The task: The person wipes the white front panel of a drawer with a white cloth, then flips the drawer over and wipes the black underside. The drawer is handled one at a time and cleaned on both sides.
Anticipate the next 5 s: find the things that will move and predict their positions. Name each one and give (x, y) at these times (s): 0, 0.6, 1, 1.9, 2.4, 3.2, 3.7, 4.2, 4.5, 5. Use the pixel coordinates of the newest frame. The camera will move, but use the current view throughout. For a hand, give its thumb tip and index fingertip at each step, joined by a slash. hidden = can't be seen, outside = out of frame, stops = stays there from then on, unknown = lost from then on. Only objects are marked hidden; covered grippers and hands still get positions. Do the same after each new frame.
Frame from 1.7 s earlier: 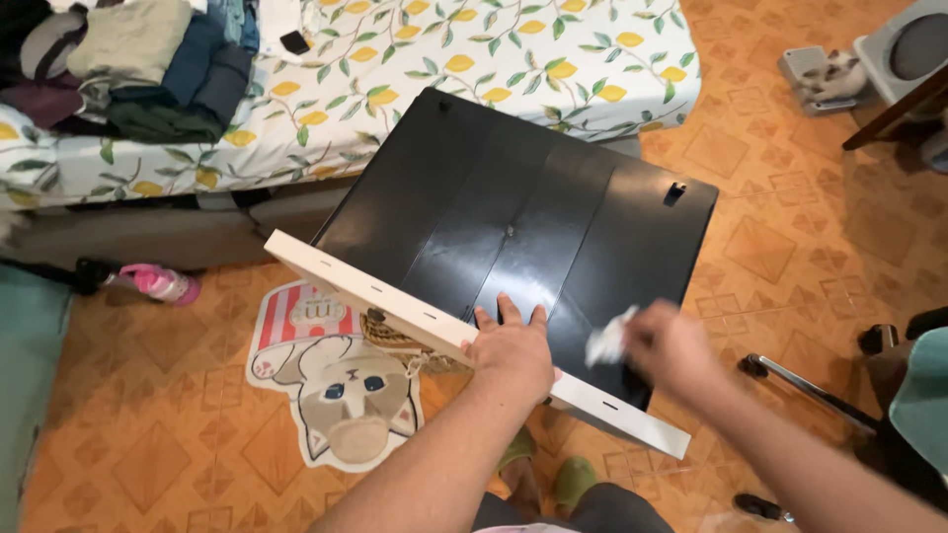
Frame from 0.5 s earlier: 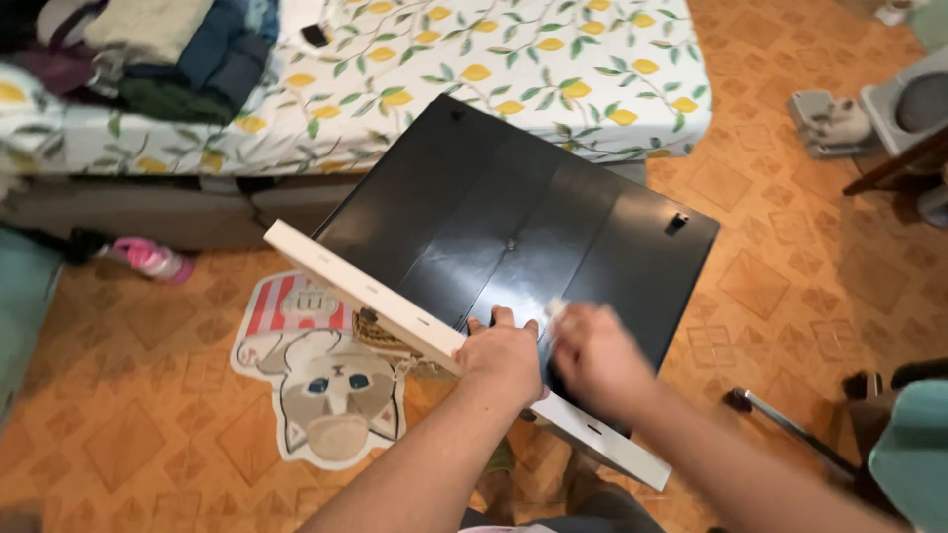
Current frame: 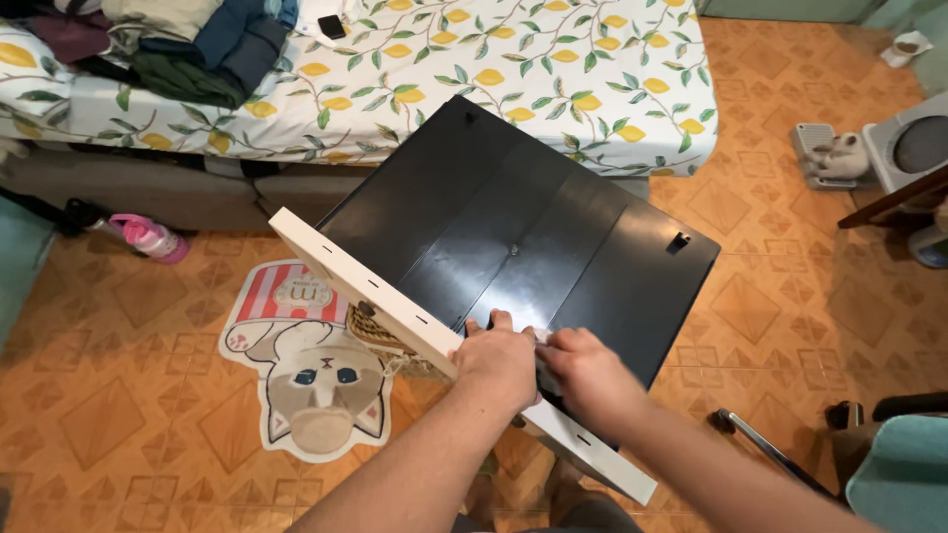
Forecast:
black drawer with white front panel: (504, 281) (490, 274) (495, 265) (502, 281) (505, 272) (520, 259) (515, 260) (519, 260) (520, 264) (516, 272)
white cloth: (542, 342) (564, 335) (594, 322) (592, 269) (612, 216) (595, 254) (648, 201) (639, 208) (638, 240) (678, 266)
left hand: (531, 401)/(529, 331) (520, 346)/(519, 334) (515, 349)/(523, 311) (559, 337)/(539, 290) (546, 310)/(538, 287) (533, 317)/(545, 271) (551, 323)/(552, 269) (549, 327)/(553, 273) (535, 329)/(552, 274) (540, 347)/(555, 288)
right hand: (569, 371)/(545, 352) (572, 358)/(566, 350) (611, 350)/(603, 339) (595, 289)/(593, 275) (615, 221)/(623, 210) (602, 264)/(595, 268) (648, 219)/(648, 213) (639, 251)/(638, 233) (623, 298)/(635, 266) (658, 313)/(660, 280)

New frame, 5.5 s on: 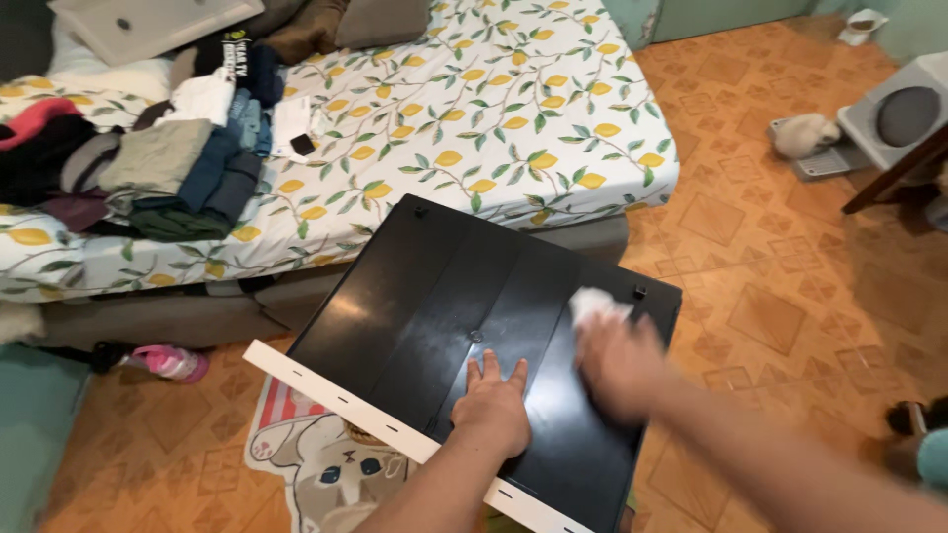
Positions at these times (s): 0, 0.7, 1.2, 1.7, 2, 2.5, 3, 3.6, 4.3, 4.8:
black drawer with white front panel: (474, 358) (461, 350) (456, 353) (458, 353) (473, 337) (493, 336) (490, 338) (488, 338) (488, 339) (478, 343)
white cloth: (594, 306) (610, 396) (590, 353) (648, 271) (655, 284) (633, 257) (629, 267) (646, 274) (613, 273) (626, 304)
left hand: (505, 432)/(520, 360) (546, 436)/(509, 351) (546, 438)/(508, 353) (542, 444)/(507, 353) (553, 430)/(519, 344) (568, 431)/(532, 344) (568, 428)/(531, 342) (566, 425)/(528, 342) (562, 430)/(528, 344) (551, 437)/(520, 350)
right hand: (586, 362)/(586, 323) (620, 451)/(611, 403) (604, 417)/(579, 365) (633, 311)/(645, 273) (665, 323)/(654, 284) (649, 269)/(638, 260) (634, 284)/(625, 269) (647, 276)/(650, 275) (618, 283)/(622, 275) (625, 311)/(630, 308)

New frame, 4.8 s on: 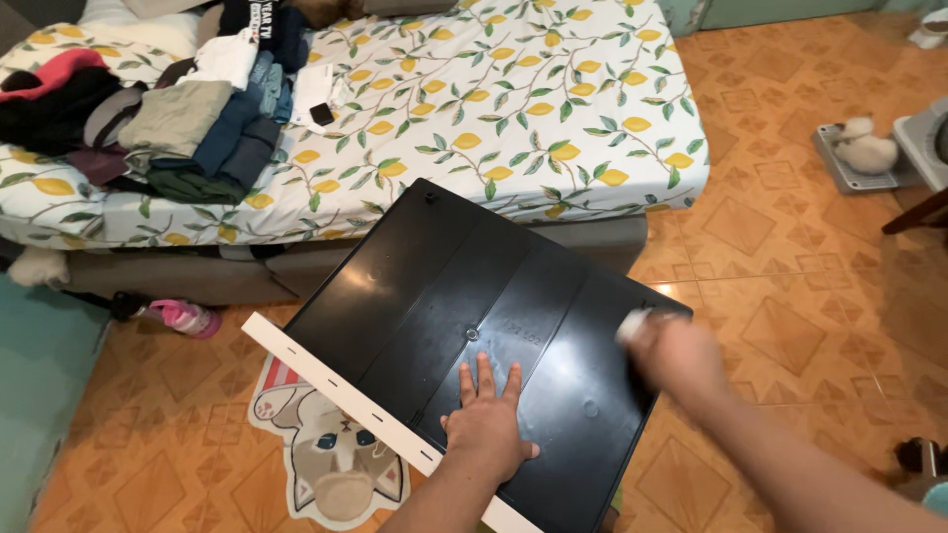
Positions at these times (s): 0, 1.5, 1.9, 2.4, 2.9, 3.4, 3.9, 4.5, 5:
black drawer with white front panel: (472, 349) (472, 348) (475, 342) (469, 354) (465, 359) (473, 367) (474, 364) (455, 359) (456, 360)
white cloth: (634, 327) (685, 312) (646, 426) (609, 521) (617, 505) (680, 292) (649, 434) (543, 508) outside
left hand: (534, 457)/(515, 362) (546, 448)/(522, 357) (544, 449)/(524, 356) (542, 456)/(523, 363) (535, 461)/(518, 364) (540, 463)/(525, 366) (539, 467)/(526, 368) (518, 470)/(510, 370) outside
right hand: (632, 334)/(638, 331) (680, 312)/(691, 326) (634, 423)/(648, 440) outside (606, 495)/(618, 498) (673, 300)/(685, 293) (639, 443)/(644, 451) (548, 523)/(555, 515) outside

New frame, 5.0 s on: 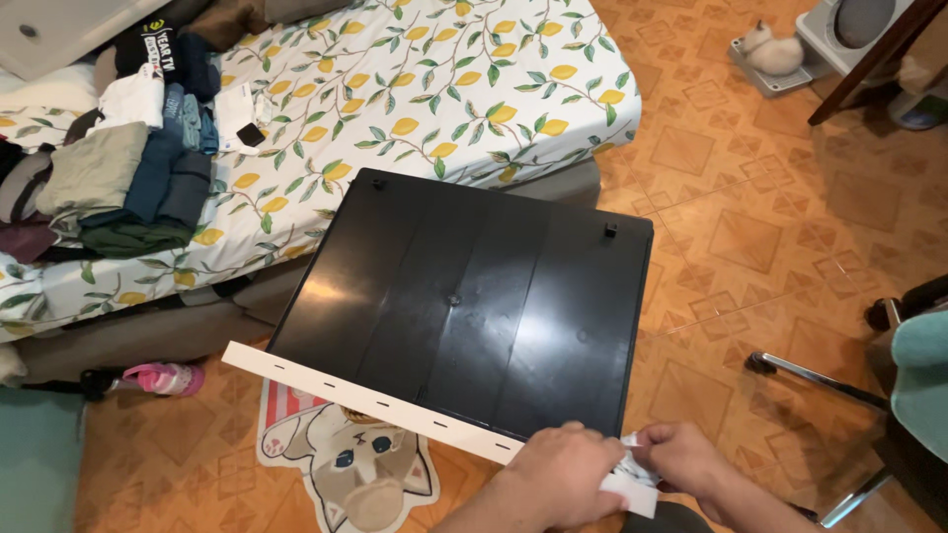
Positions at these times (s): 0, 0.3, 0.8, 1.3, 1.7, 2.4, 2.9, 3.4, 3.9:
black drawer with white front panel: (452, 321) (449, 326) (436, 338) (396, 411) (278, 506) (301, 517) outside (381, 452) (359, 465)
white cloth: (633, 457) (624, 459) (592, 407) hidden hidden outside (42, 394) (183, 346) (258, 316)
left hand: (613, 495)/(604, 459) (609, 512)/(602, 467) (552, 367)/(539, 389) (365, 283)/(395, 318) (37, 233)/(187, 284) (33, 279)/(129, 264) (44, 452)/(23, 327) (69, 406)/(35, 310) (143, 400)/(67, 313)
right hand: (634, 451)/(634, 460) (627, 458)/(617, 456) (582, 405)/(572, 398) (454, 368)/(436, 391) outside/(124, 413) outside/(18, 386) (45, 410)/(39, 376) (293, 412)/(235, 346) (354, 364)/(287, 305)

